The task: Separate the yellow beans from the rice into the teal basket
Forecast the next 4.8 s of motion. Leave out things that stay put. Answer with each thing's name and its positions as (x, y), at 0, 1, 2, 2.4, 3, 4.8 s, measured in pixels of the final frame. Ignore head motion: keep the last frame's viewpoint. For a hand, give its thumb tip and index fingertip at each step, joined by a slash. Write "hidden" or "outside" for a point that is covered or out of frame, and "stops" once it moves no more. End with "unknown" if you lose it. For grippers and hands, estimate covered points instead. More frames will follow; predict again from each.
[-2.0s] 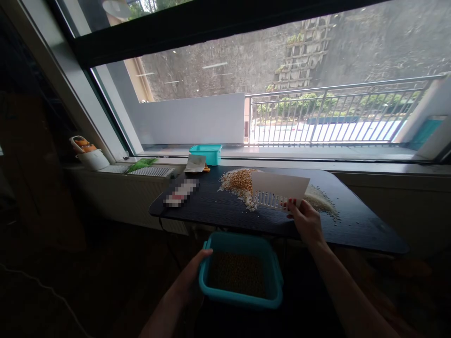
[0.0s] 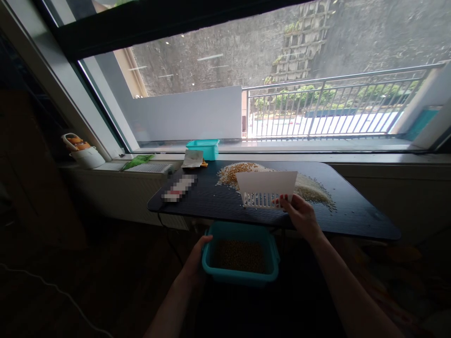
teal plastic basket: (240, 254) (242, 259) (246, 255) (246, 255) (244, 254) (226, 245)
white slotted scraper: (266, 189) (252, 188) (268, 182) (269, 185) (257, 184) (252, 174)
left hand: (214, 235)/(221, 236) (216, 233)/(224, 236) (217, 238)/(225, 239) (215, 238)/(223, 239) (213, 237)/(222, 239) (200, 232)/(210, 233)
right hand: (279, 198)/(279, 199) (266, 196)/(265, 199) (279, 189)/(278, 191) (279, 193)/(279, 195) (269, 192)/(269, 194) (261, 185)/(262, 188)

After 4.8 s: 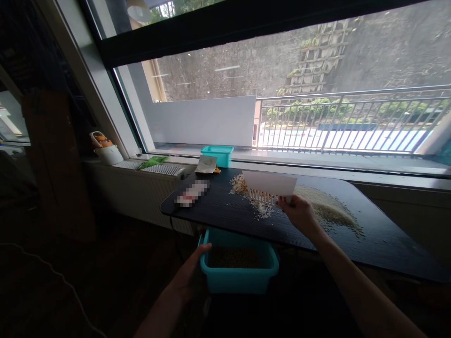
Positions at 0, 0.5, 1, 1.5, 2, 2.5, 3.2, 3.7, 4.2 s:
teal plastic basket: (237, 261) (237, 262) (238, 261) (238, 260) (237, 260) (247, 267) (260, 273) (263, 274) (266, 275)
white slotted scraper: (268, 187) (269, 188) (264, 192) (258, 196) (258, 213) (296, 195) (298, 196) (299, 198) (291, 202)
left hand: (212, 244)/(220, 244) (212, 244)/(220, 245) (212, 243)/(220, 244) (212, 242)/(221, 245) (212, 243)/(221, 244) (220, 245)/(227, 247) (230, 246)/(238, 250) (233, 247)/(241, 251) (236, 247)/(244, 252)

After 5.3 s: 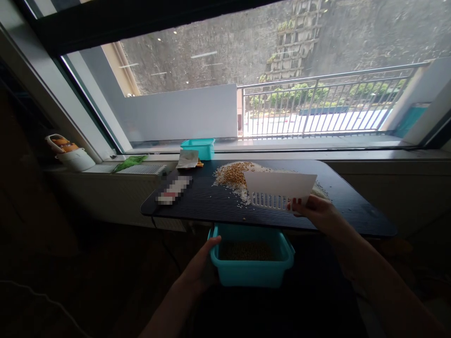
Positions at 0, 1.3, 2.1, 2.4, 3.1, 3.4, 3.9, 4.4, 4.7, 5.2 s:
teal plastic basket: (251, 256) (266, 261) (268, 263) (256, 259) (244, 256) stops
white slotted scraper: (278, 191) hidden (284, 205) (259, 203) (256, 195) (283, 191) (254, 195) (280, 190) (288, 181) (272, 183)
left hand: (220, 235)/(228, 238) (233, 235)/(242, 240) (234, 237)/(243, 241) (224, 238)/(234, 241) (216, 237)/(225, 240) (220, 236)/(229, 240) stops

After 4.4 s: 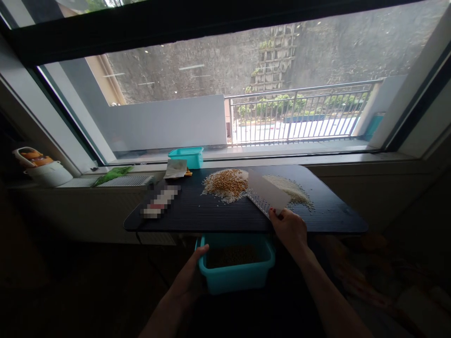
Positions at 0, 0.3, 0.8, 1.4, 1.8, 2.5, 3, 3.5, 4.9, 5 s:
white slotted scraper: (266, 195) (273, 186) (258, 188) (250, 203) (261, 189) (257, 186) (262, 190) (255, 196) (263, 193) (271, 191)
right hand: (272, 208)/(275, 217) (278, 200)/(279, 207) (264, 203)/(267, 208) (263, 215)/(266, 222) (270, 203)/(271, 208) (266, 196)/(269, 201) (271, 201)/(272, 206) (267, 206)/(268, 209) (266, 204)/(268, 212) (273, 202)/(275, 210)

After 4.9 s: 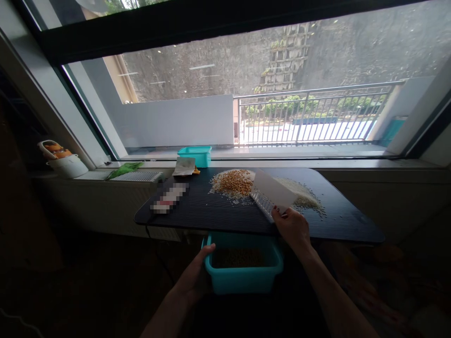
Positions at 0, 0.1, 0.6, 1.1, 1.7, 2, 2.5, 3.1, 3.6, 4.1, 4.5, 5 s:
teal plastic basket: (243, 263) (244, 263) (245, 262) (247, 262) (219, 258) (215, 257) (219, 260) (239, 264) (244, 263) stops
white slotted scraper: (271, 195) (280, 194) (275, 195) (273, 198) (235, 216) (217, 197) (253, 198) (263, 198) (291, 194) (275, 183) (270, 188) (269, 193)
left hand: (214, 243)/(224, 245) (215, 243)/(224, 246) (216, 243)/(224, 246) (216, 242)/(225, 246) (193, 243)/(204, 242) (189, 243)/(200, 244) (195, 243)/(204, 243) (213, 243)/(221, 246) (217, 242)/(226, 246) stops
right hand: (274, 207)/(276, 214) (281, 205)/(283, 213) (277, 209)/(280, 215) (277, 217)/(279, 220) (249, 225)/(246, 226) (225, 212)/(227, 218) (258, 213)/(260, 220) (267, 213)/(268, 221) (295, 208)/(298, 217) (278, 195)/(281, 203) (276, 198)/(279, 205) (275, 209)/(278, 218)

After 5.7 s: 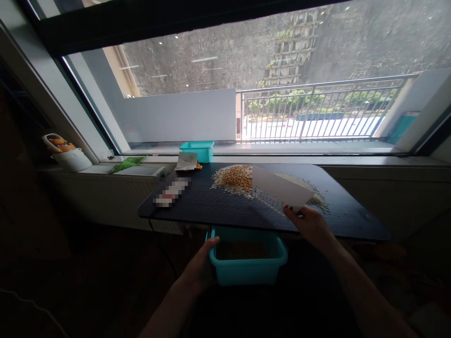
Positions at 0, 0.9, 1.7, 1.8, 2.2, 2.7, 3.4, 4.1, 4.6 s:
teal plastic basket: (247, 256) (240, 254) (240, 254) (239, 254) (237, 253) (225, 250) (239, 254) stops
white slotted scraper: (280, 191) (250, 201) (270, 186) (266, 184) (256, 185) (231, 202) (268, 184) (261, 182) (253, 185)
left hand: (219, 236)/(227, 240) (211, 237)/(221, 240) (212, 237)/(221, 240) (211, 237)/(221, 240) (210, 235)/(220, 238) (200, 236)/(210, 236) (211, 236)/(221, 238) stops
right hand: (284, 209)/(286, 215) (262, 214)/(263, 219) (276, 197)/(277, 203) (274, 197)/(274, 202) (265, 199)/(265, 204) (246, 208)/(246, 214) (276, 199)/(276, 204) (270, 192)/(270, 198) (262, 195)/(263, 200)

